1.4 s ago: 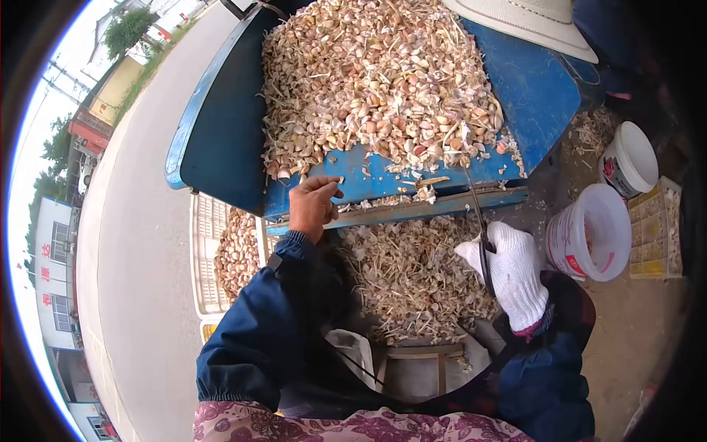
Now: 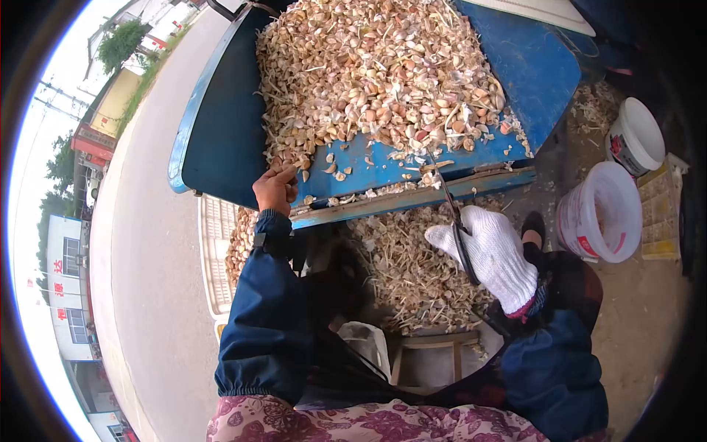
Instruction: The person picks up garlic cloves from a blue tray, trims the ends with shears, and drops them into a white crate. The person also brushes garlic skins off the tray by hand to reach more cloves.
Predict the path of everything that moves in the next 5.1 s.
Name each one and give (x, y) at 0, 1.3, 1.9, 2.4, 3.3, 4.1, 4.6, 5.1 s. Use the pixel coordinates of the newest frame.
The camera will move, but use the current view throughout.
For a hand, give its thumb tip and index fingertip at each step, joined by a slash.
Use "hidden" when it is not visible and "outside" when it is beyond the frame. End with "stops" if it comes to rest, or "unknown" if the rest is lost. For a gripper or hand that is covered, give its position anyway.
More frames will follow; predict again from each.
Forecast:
dark metal shears: (456, 224) (412, 240) (399, 261) (434, 222) (423, 237) (431, 232) stops
garlic clove: hidden (370, 202) (357, 235) hidden hidden hidden hidden hidden
handful of garlic cloves: hidden hidden hidden hidden (315, 187) (317, 170) (318, 160) hidden
left hand: (294, 164)/(295, 170) (369, 208)/(368, 198) (349, 239)/(346, 229) (271, 200)/(269, 203) (313, 188)/(316, 173) (325, 135)/(323, 131) (312, 156)/(318, 148) (318, 143)/(321, 140)
right hand: (431, 236)/(465, 241) (395, 279)/(437, 256) (382, 279)/(413, 279) (409, 231)/(437, 253) (401, 248)/(436, 255) (406, 249)/(442, 255) stops

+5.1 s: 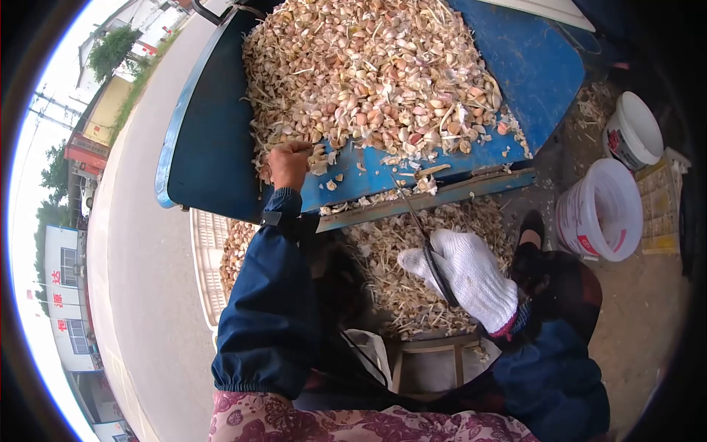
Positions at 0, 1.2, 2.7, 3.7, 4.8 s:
dark metal shears: (426, 242) (435, 219) (425, 241) (458, 222) (457, 218)
left hand: (307, 149)/(310, 147) (305, 150)/(305, 146) (372, 205)/(368, 186) (304, 108)/(304, 108) (324, 130)/(329, 123)
right hand: (405, 260)/(438, 266) (409, 236)/(434, 255) (409, 284)/(452, 259) (441, 236)/(440, 257) (434, 239)/(445, 259)

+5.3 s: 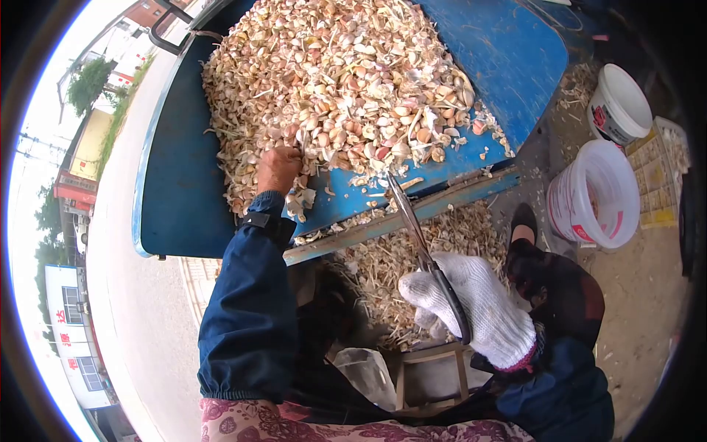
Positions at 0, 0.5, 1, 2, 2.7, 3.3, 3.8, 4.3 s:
dark metal shears: (426, 260) (396, 268) (387, 277) (390, 286) (394, 299) (369, 272) (162, 319) (246, 242)
handful of garlic cloves: hidden (300, 203) (312, 241) (318, 256) (332, 262) (338, 297) (240, 319) (180, 328)
left hand: (299, 162)/(301, 152) (293, 198)/(293, 192) (331, 253)/(325, 233) (339, 273)/(333, 254) (347, 273)/(342, 255) (351, 301)/(362, 284) (275, 283)/(283, 269) (171, 315)/(174, 313)
right hand: (399, 280)/(415, 304) (373, 305)/(425, 288) (379, 324)/(426, 289) (380, 330)/(428, 291) (368, 328)/(404, 309) (351, 314)/(368, 301) (172, 324)/(178, 309) (234, 274)/(261, 277)

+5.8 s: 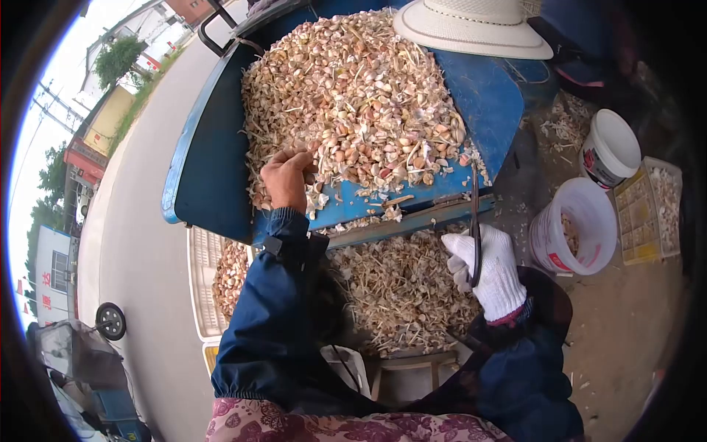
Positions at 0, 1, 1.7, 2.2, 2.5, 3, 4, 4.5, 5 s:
dark metal shears: (475, 224) (480, 217) (473, 214) (442, 227) (438, 238) (487, 231) (415, 251) (409, 260) (426, 254)
brownish garlic clove: hidden hidden (334, 178) (337, 184) (348, 184) (464, 187) hidden hidden hidden
garlic clove: hidden hidden hidden hidden hidden hidden (365, 211) (374, 225) hidden
left hand: (307, 155)/(308, 153) (333, 164)/(338, 159) (333, 181)/(329, 161) (334, 191)/(330, 167) (346, 193)/(342, 169) (458, 174)/(460, 165) (360, 205)/(358, 198) (376, 237)/(372, 232) (344, 185)/(354, 179)
right hand: (450, 239)/(457, 247) (456, 228)/(456, 239) (452, 229)/(452, 242) (417, 243)/(434, 255) (417, 251)/(434, 262) (466, 240)/(465, 254) (399, 275)/(435, 273) (397, 286)/(430, 275) (419, 251)/(424, 277)

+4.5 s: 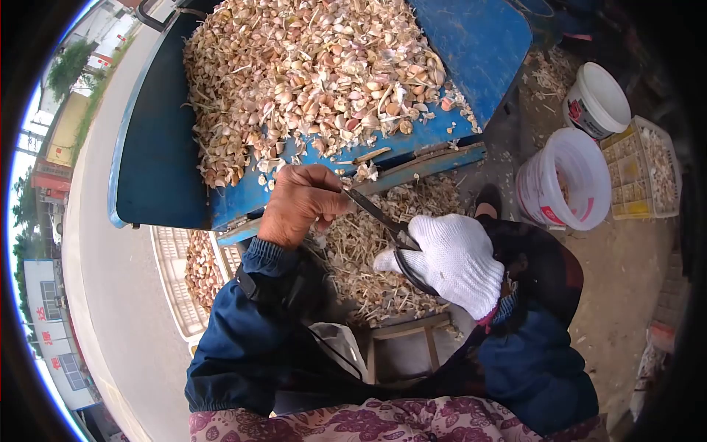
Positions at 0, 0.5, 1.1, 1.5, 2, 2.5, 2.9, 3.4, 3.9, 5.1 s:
dark metal shears: (395, 231) (419, 223) (419, 220) (408, 226) (375, 219) (377, 220) (388, 242) (376, 226) (379, 223) (417, 218)
small cluster of garlic cloves: hidden hidden (305, 160) (303, 160) (321, 173) (337, 174) (346, 175) (339, 183) (340, 186) hidden
left hand: (350, 206)/(344, 199) (304, 144)/(315, 136) (299, 152)/(310, 147) (296, 152)/(311, 148) (312, 159)/(316, 164) (325, 162)/(330, 170) (326, 168)/(326, 175) (326, 171)/(331, 174) (334, 179)/(339, 174) (281, 92)/(286, 84)
right hand: (384, 266)/(423, 246) (409, 221)/(419, 254) (402, 229)/(418, 262) (386, 239)/(408, 267) (359, 264)/(405, 242) (360, 255)/(405, 250) (365, 254)/(402, 254) (352, 280)/(405, 247) (357, 263)/(411, 244) (396, 226)/(400, 250)

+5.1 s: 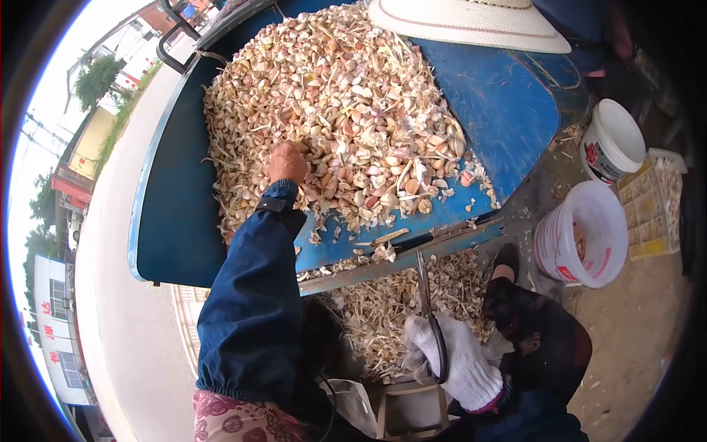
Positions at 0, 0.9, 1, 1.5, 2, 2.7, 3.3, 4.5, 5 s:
dark metal shears: (429, 316) (430, 324) (434, 324) (429, 296) (415, 293) (428, 316) (475, 297) (448, 306) (440, 308)
pale garlic clove with husk: hidden hidden (291, 157) (387, 300) (388, 311) hidden hidden hidden hidden
left hand: (300, 159)/(305, 150) (303, 145)/(302, 141) (291, 147)/(291, 143) (377, 295)/(395, 280) (381, 305)/(393, 301) (323, 200)/(328, 199) (319, 122)/(318, 121) (262, 175)/(266, 172) (275, 159)/(275, 156)
right hand: (407, 326)/(410, 343) (408, 341)/(419, 357) (411, 337)/(419, 356) (403, 313)/(405, 322) (389, 326)/(388, 321) (397, 342)/(415, 341) (438, 329)/(450, 328) (416, 330)/(428, 328) (419, 327)/(424, 323)

